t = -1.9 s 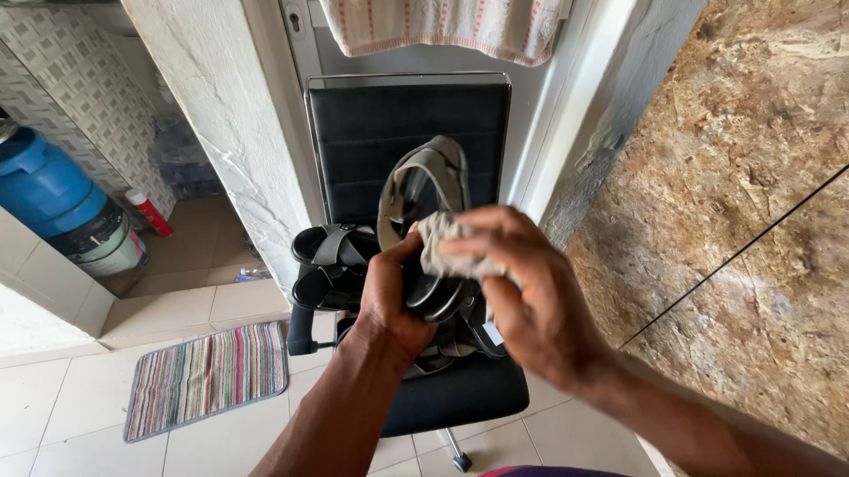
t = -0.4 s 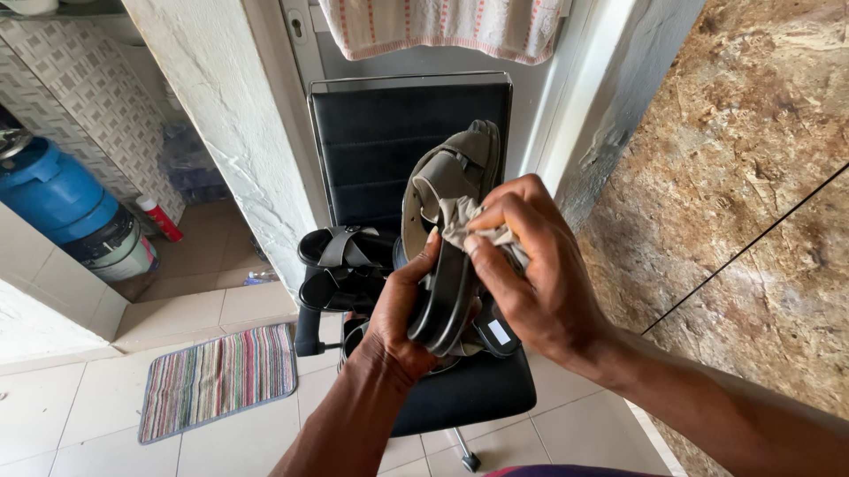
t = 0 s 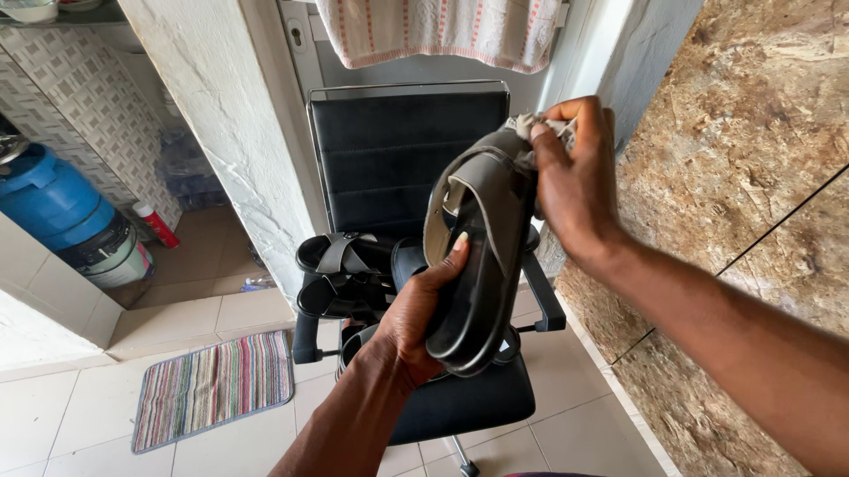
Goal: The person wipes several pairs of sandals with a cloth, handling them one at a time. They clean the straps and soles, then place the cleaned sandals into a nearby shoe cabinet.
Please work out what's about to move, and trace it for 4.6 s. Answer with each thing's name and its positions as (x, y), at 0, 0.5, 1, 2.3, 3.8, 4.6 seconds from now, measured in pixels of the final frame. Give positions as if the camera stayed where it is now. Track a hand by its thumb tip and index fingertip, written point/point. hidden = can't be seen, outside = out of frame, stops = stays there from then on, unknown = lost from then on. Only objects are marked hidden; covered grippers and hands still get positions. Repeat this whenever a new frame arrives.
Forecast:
grey cross-strap sandal with black sole: (480, 245) (468, 254) (502, 265) (512, 264) (502, 259) (477, 236)
crumpled beige cloth: (541, 131) (514, 187) (561, 145) (544, 184) (577, 176) (514, 183)
left hand: (461, 245)/(496, 270) (447, 264)/(472, 267) (477, 281)/(479, 263) (489, 279)/(480, 237) (489, 269)/(479, 237) (458, 236)/(494, 250)
right hand: (539, 129)/(548, 122) (514, 199)/(524, 193) (559, 128)/(549, 134) (548, 193)/(535, 192) (574, 155)/(565, 153) (531, 211)/(500, 170)

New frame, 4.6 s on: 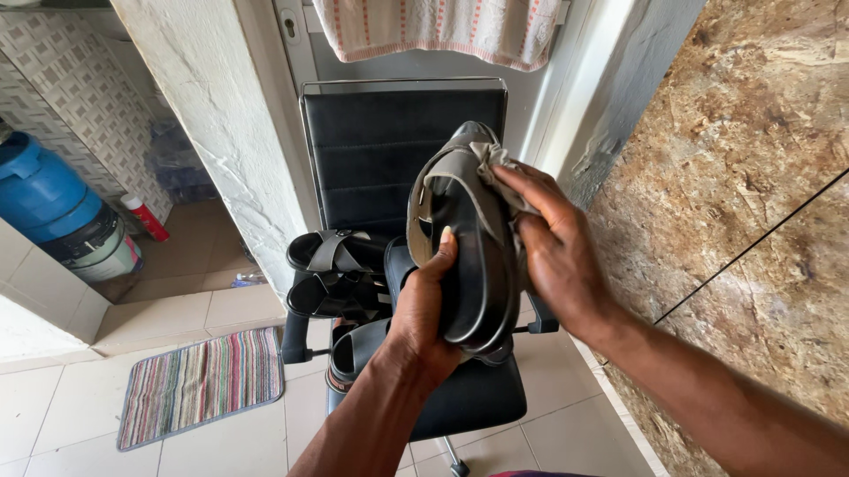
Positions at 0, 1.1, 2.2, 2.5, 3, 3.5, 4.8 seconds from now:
grey cross-strap sandal with black sole: (467, 238) (410, 223) (463, 261) (468, 268) (487, 263) (470, 277) (456, 251)
crumpled beige cloth: (504, 186) (478, 316) (479, 196) (483, 194) (522, 155) (469, 207) (514, 186)
left hand: (447, 238)/(484, 253) (359, 234)/(414, 204) (436, 224)/(450, 215) (445, 244)/(461, 230) (461, 244)/(481, 235) (449, 234)/(480, 236) (393, 242)/(456, 251)
right hand: (522, 214)/(490, 172) (497, 339)/(463, 317) (471, 191)/(455, 182) (481, 197)/(465, 192) (516, 149)/(502, 141) (475, 213)/(456, 206) (523, 179)/(518, 174)

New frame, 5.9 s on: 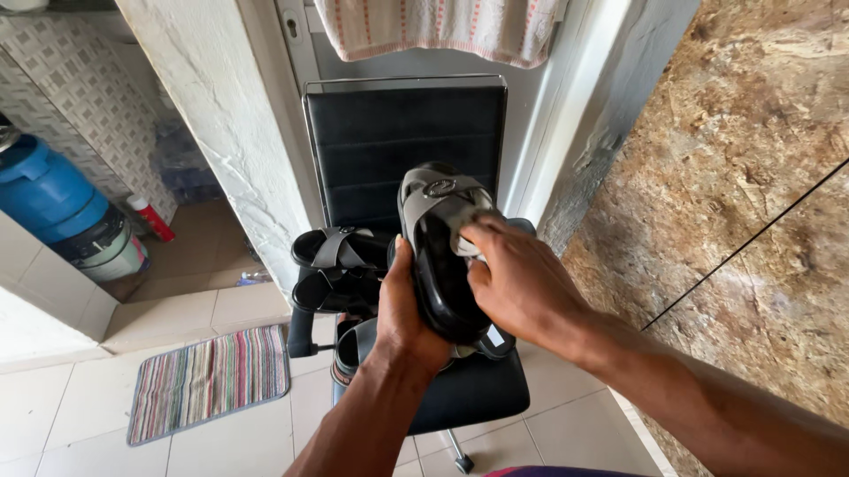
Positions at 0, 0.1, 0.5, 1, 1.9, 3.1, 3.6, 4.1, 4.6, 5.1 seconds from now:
grey cross-strap sandal with black sole: (444, 249) (432, 220) (420, 225) (430, 238) (477, 238) (792, 293) outside outside outside outside
crumpled beige cloth: (470, 233) (441, 245) (512, 260) (546, 169) (552, 265) (821, 460) outside outside outside outside
left hand: (398, 239)/(443, 230) (390, 232)/(438, 221) (371, 220)/(414, 203) (372, 234)/(440, 237) (412, 232)/(488, 242) (710, 248)/(755, 274) outside outside outside outside
right hand: (478, 266)/(455, 231) (466, 280)/(430, 244) (516, 276)/(504, 278) (551, 171)/(538, 162) (558, 224)/(544, 235) (777, 362)/(771, 368) outside outside outside outside

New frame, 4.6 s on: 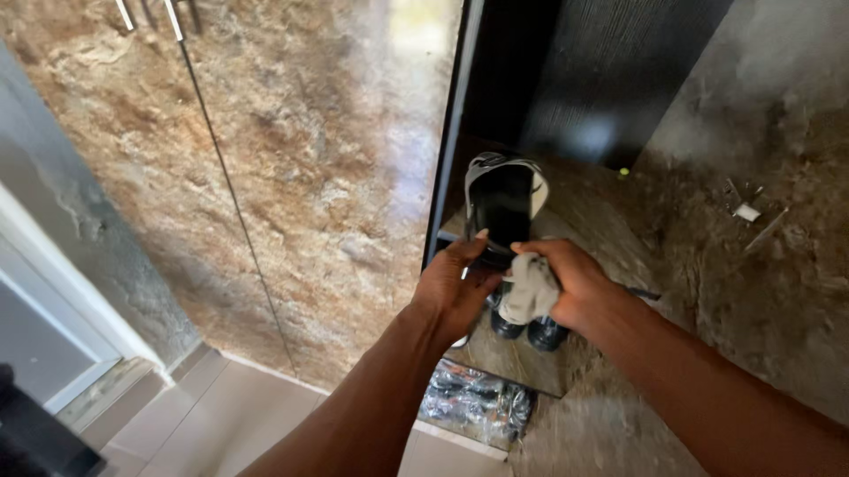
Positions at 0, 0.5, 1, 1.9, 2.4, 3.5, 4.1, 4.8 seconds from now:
grey cross-strap sandal with black sole: (501, 205) (494, 175) (485, 166) (492, 169) (492, 169) hidden hidden hidden
crumpled beige cloth: (529, 288) (511, 220) (500, 209) (514, 219) (505, 249) (171, 428) outside outside
left hand: (481, 238)/(486, 232) (454, 209)/(458, 208) (455, 198)/(453, 199) (455, 198)/(457, 198) (432, 215)/(443, 215) outside/(12, 446) outside outside
right hand: (518, 245)/(516, 251) (512, 193)/(511, 194) (503, 181)/(496, 186) (515, 188)/(506, 193) (502, 207)/(503, 214) (126, 369)/(130, 377) outside outside

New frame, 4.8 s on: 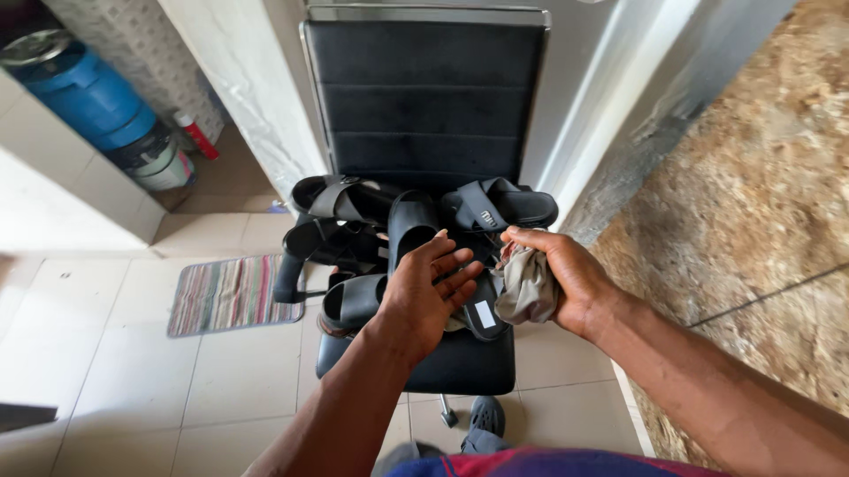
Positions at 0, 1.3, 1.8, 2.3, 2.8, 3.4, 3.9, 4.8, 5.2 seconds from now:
grey cross-strap sandal with black sole: (345, 199) (345, 199) (355, 187) (317, 167) (393, 154) (467, 183) (471, 234) (321, 250) (319, 252)
crumpled beige cloth: (525, 284) (393, 205) (389, 195) (403, 189) (482, 204) (570, 316) (541, 254) (323, 125) (338, 122)
left hand: (443, 233)/(453, 243) (318, 182)/(309, 199) (333, 181)/(329, 191) (304, 181)/(293, 183) (311, 161)/(330, 169) (437, 165)/(488, 172) (411, 197)/(528, 201) (271, 199)/(381, 217) (279, 206)/(380, 237)
right hand: (516, 231)/(508, 238) (387, 163)/(385, 177) (384, 155)/(383, 167) (397, 147)/(397, 159) (481, 146)/(483, 171) (568, 228)/(550, 260) (536, 275)/(562, 245) (306, 238)/(334, 196) (330, 230)/(341, 213)

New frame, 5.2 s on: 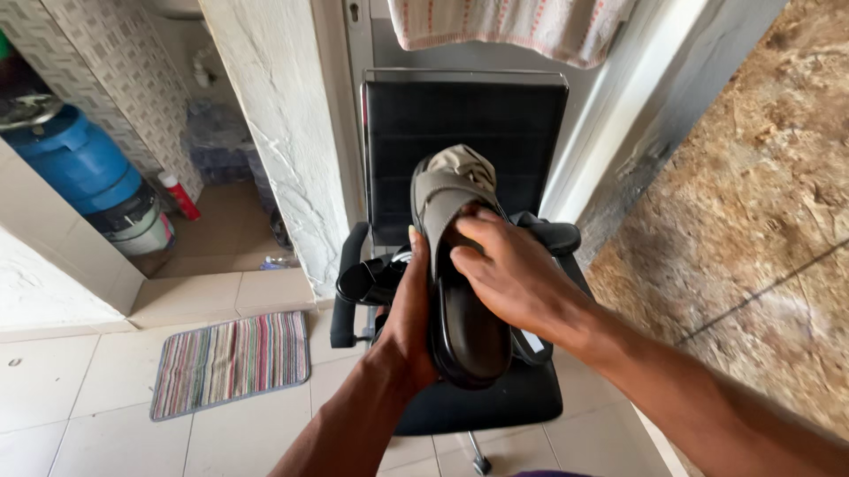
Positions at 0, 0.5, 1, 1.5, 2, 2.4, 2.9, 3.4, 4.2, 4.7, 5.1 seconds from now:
grey cross-strap sandal with black sole: (458, 268) (509, 283) (539, 279) (546, 279) (555, 282) (551, 278) (551, 275) (549, 281) (514, 246) (532, 265) (506, 247)
crumpled beige cloth: (462, 167) (544, 191) (568, 200) (602, 188) (617, 197) (615, 153) (620, 154) (596, 166) (532, 232) (525, 233) (519, 233)
left hand: (412, 237)/(482, 257) (474, 233)/(531, 269) (513, 219)/(562, 267) (513, 221)/(565, 266) (526, 222)/(576, 267) (514, 219)/(575, 266) (512, 222)/(576, 267) (544, 233)/(558, 284) (474, 211)/(544, 214) (492, 224)/(551, 239) (465, 228)/(527, 238)
right hand: (462, 250)/(458, 239) (550, 215)/(517, 153) (555, 190)/(547, 140) (615, 189)/(586, 180) (615, 211)/(589, 192) (621, 170)/(602, 169) (618, 151)/(612, 145) (605, 181)/(575, 176) (533, 264)/(540, 225) (528, 218)/(516, 216) (525, 272)/(506, 279)

